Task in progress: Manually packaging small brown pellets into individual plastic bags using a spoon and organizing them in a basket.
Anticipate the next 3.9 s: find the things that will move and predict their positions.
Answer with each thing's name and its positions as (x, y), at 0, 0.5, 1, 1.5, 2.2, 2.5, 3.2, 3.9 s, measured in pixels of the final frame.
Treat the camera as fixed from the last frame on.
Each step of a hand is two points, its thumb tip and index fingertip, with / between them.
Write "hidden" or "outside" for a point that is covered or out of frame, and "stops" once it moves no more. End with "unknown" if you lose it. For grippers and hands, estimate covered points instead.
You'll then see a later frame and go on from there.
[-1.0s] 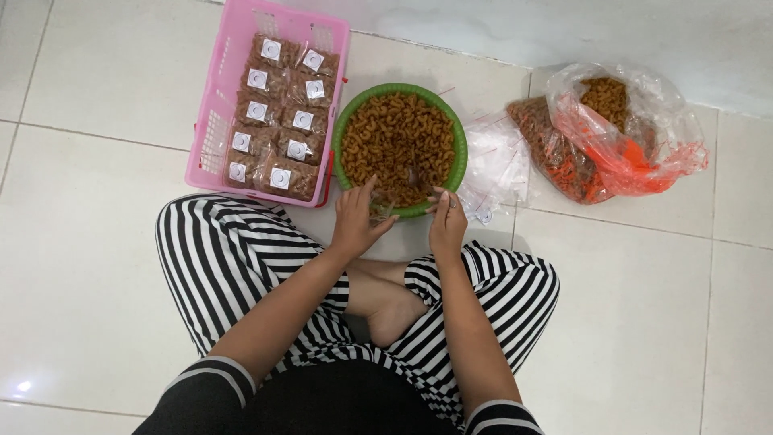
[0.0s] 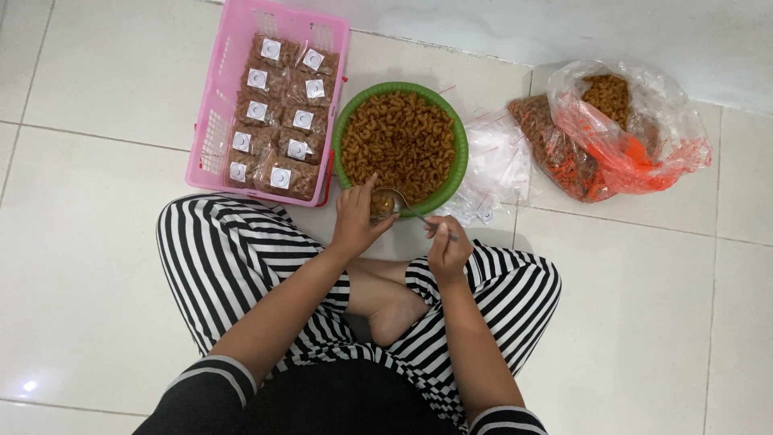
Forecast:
metal spoon: (411, 211) (425, 181) (416, 178) stops
small clear plastic bag of pellets: (382, 209) (380, 210) (380, 221) (408, 208) (401, 216) (395, 220) (391, 224) (393, 232)
left hand: (395, 215)/(375, 175) (387, 211)/(377, 178) (398, 220)/(384, 177) (398, 213)/(397, 198) (399, 212)/(397, 212) (397, 212)/(384, 216) (397, 215)/(397, 207) (396, 258)/(412, 199)
right hand: (446, 221)/(426, 220) (438, 199)/(437, 192) (370, 252)/(381, 204) (405, 214)/(408, 194) (405, 204)/(391, 219) (408, 210)/(402, 206) (403, 208)/(402, 204) (401, 217)/(397, 216)

